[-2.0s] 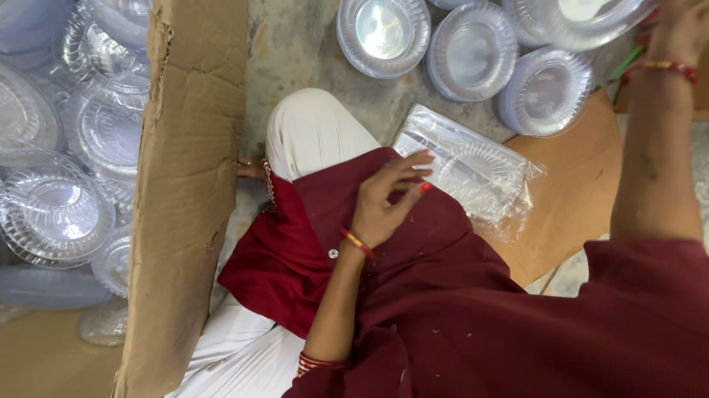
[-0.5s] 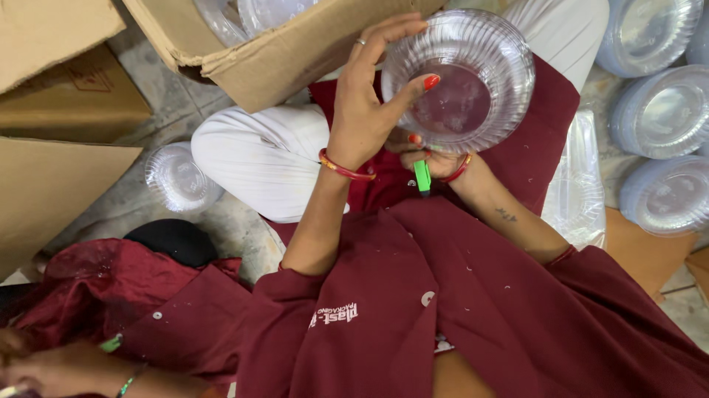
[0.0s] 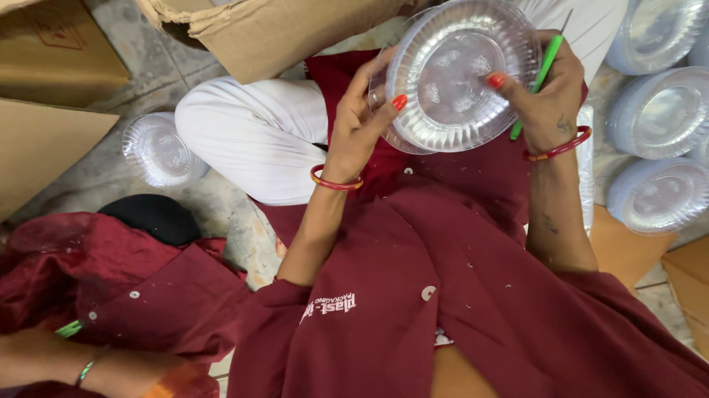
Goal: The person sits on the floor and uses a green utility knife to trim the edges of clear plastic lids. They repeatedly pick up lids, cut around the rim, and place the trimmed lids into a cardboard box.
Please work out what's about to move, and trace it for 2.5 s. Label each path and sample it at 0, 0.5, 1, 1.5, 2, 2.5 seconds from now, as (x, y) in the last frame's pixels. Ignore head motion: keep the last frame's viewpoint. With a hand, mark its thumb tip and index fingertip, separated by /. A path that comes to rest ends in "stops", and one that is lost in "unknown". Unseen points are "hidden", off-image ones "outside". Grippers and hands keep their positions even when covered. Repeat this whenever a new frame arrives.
green utility knife: (541, 75) (567, 75) (518, 117) (527, 125) (592, 144) (589, 172)
stack of clear plastic lids: (463, 75) (509, 52) (591, 47) (634, 97) (665, 140) (661, 173)
small bunch of clear plastic lids: hidden (416, 66) (437, 74) (430, 114) (498, 117) (505, 134)
left hand: (398, 105)/(393, 55) (375, 79)/(358, 31) (393, 82)/(368, 46) (414, 109)/(389, 77) (454, 83)/(439, 83) (501, 111)/(478, 103)
right hand: (500, 66)/(517, 46) (539, 56)/(540, 45) (564, 61)/(552, 36) (596, 76)/(575, 75) (654, 138)/(654, 114) (673, 161)/(654, 149)

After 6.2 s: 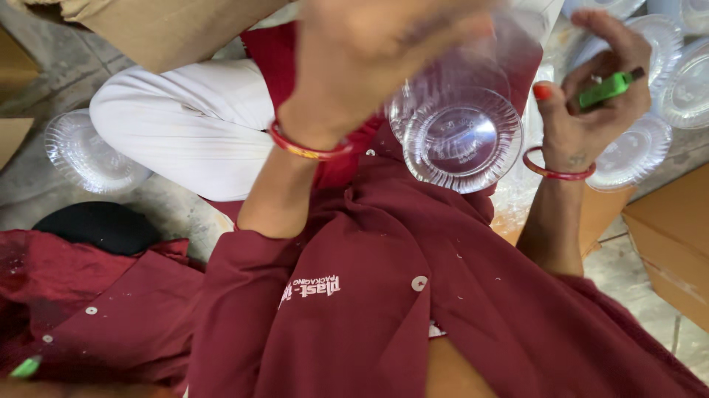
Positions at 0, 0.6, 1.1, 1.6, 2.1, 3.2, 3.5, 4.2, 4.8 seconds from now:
green utility knife: (604, 91) (516, 64) (498, 53) outside outside (661, 4) outside outside (477, 3)
clear plastic lid: (449, 77) (439, 48) (424, 34) (405, 18) (395, 36) outside (456, 7) outside outside
left hand: (466, 29)/(461, 8) (374, 26)/outside (377, 49)/(386, 8) (368, 30)/outside (357, 37)/outside (425, 56)/outside (389, 19)/outside (383, 50)/(410, 19) (382, 45)/(406, 19)
right hand: (537, 84)/(590, 35) (488, 31)/(497, 28) (489, 18)/(486, 11) outside outside outside outside (434, 78)/(459, 18) (436, 79)/(451, 21)

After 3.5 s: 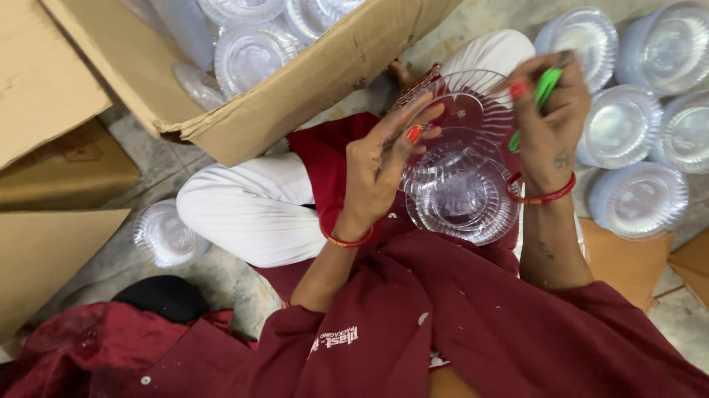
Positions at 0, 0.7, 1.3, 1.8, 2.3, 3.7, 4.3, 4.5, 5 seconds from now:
green utility knife: (541, 95) (476, 112) (474, 116) (464, 121) (460, 119) (492, 108) (628, 152) (614, 201) (529, 205)
clear plastic lid: (460, 119) (428, 117) (426, 114) (414, 110) (415, 112) (395, 115) (521, 146) (533, 201) (487, 210)
left hand: (413, 134)/(418, 97) (411, 152)/(428, 134) (409, 149)/(425, 134) (406, 142)/(420, 120) (404, 143)/(416, 119) (354, 114)/(343, 72) (361, 143)/(360, 117) (377, 169)/(371, 143) (413, 183)/(396, 147)
right hand: (520, 75)/(524, 77) (450, 168)/(463, 124) (452, 168)/(458, 126) (444, 146)/(443, 131) (443, 146)/(446, 127) (517, 81)/(482, 112) (599, 137)/(618, 120) (587, 185)/(596, 185) (501, 195)/(514, 195)

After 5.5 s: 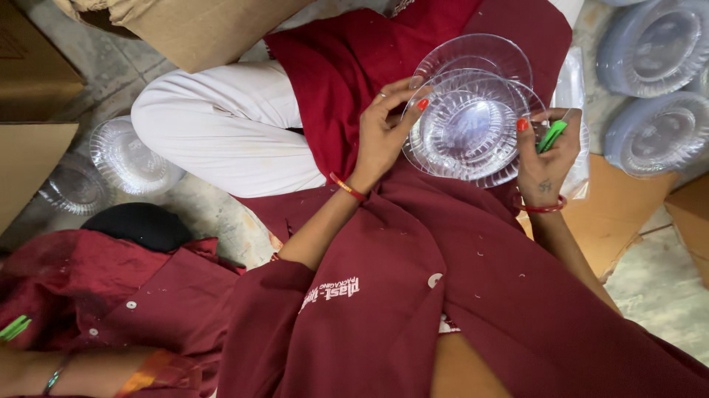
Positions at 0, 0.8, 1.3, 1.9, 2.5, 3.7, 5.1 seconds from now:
green utility knife: (552, 135) (490, 138) (506, 144) (506, 141) (501, 143) hidden outside
small bunch of clear plastic lids: (465, 122) (435, 93) (435, 93) (435, 93) (435, 93) (479, 79) outside
clear plastic lid: (498, 142) (497, 140) (489, 135) (491, 131) (490, 131) hidden hidden
left hand: (421, 105)/(428, 86) (443, 142)/(453, 105) (423, 148)/(460, 118) (421, 146)/(460, 111) (426, 144)/(463, 111) (480, 79)/(447, 16) (409, 36)/(408, 6)
right hand: (522, 123)/(539, 124) (499, 119)/(479, 128) (465, 153)/(489, 158) (466, 146)/(487, 157) (467, 143)/(481, 149) outside outside

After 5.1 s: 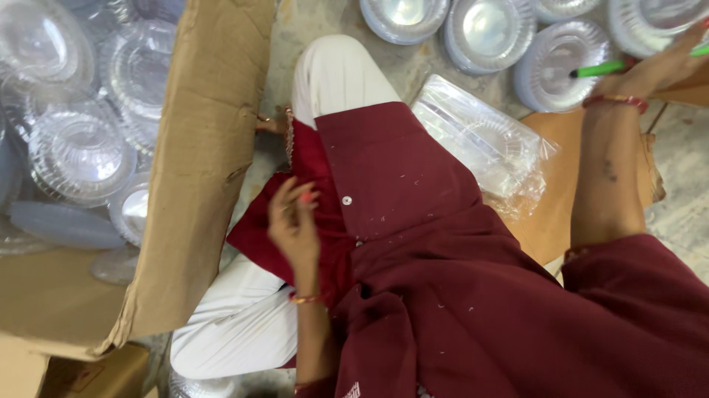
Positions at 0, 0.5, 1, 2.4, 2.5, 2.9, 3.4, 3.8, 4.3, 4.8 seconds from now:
green utility knife: (620, 65) (620, 24) outside (34, 63) (41, 77) (9, 102) outside outside (22, 131) outside
small bunch of clear plastic lids: (665, 13) outside hidden hidden hidden hidden hidden hidden hidden hidden
stack of clear plastic lids: (88, 132) (88, 132) (88, 132) (88, 132) (88, 132) (88, 132) (88, 132) (88, 132) (100, 136) (91, 149)
left hand: (303, 196)/(290, 179) (261, 209)/(251, 198) (258, 183)/(248, 171) (223, 184)/(219, 174) (224, 191)/(220, 182) (231, 187)/(230, 179) (225, 196)/(227, 193) (222, 199)/(210, 196) (231, 196)/(226, 190) (229, 204)/(226, 198)
right hand: outside outside outside (71, 97)/(29, 68) (69, 100)/(33, 81) (26, 123)/(6, 113) (22, 158)/outside (39, 201)/outside (44, 187)/(47, 130) (16, 210)/(31, 176)

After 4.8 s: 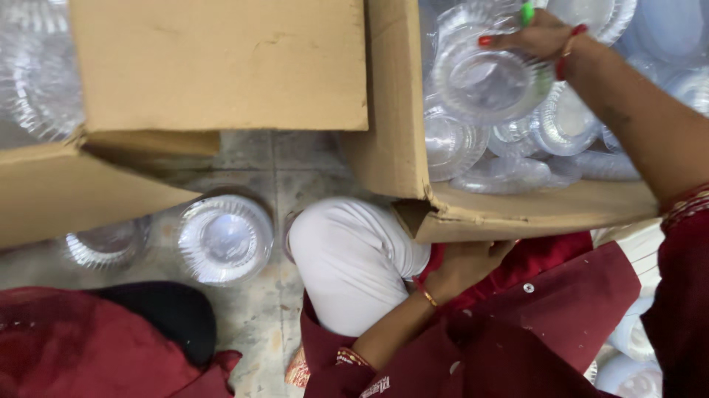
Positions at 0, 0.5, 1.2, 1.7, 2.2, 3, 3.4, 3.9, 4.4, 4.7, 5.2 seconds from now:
green utility knife: (528, 18) (570, 151) (619, 304) (581, 318) (583, 332) (569, 300) (549, 375) (539, 364) (532, 359) stops
stack of clear plastic lids: (490, 75) outside (560, 333) (510, 318) (497, 298) (542, 311) (565, 316) (566, 309) stops
left hand: (514, 239)/(505, 227) (525, 254)/(531, 243) (569, 350)/(603, 357) (510, 310)/(511, 285) (473, 298)/(474, 277) outside/(578, 331) (610, 379)/(623, 341) (617, 382)/(619, 359) (625, 386)/(618, 357) (627, 386)/(620, 356) (625, 386)/(631, 353)
right hand: (467, 44)/(477, 37) outside (582, 305)/(564, 281) (550, 321)/(541, 299) (554, 327)/(557, 308) (550, 304)/(537, 288) (571, 332)/(535, 301) (561, 312)/(525, 297) (548, 296)/(525, 287) (553, 301)/(525, 288) (557, 331)/(522, 294)

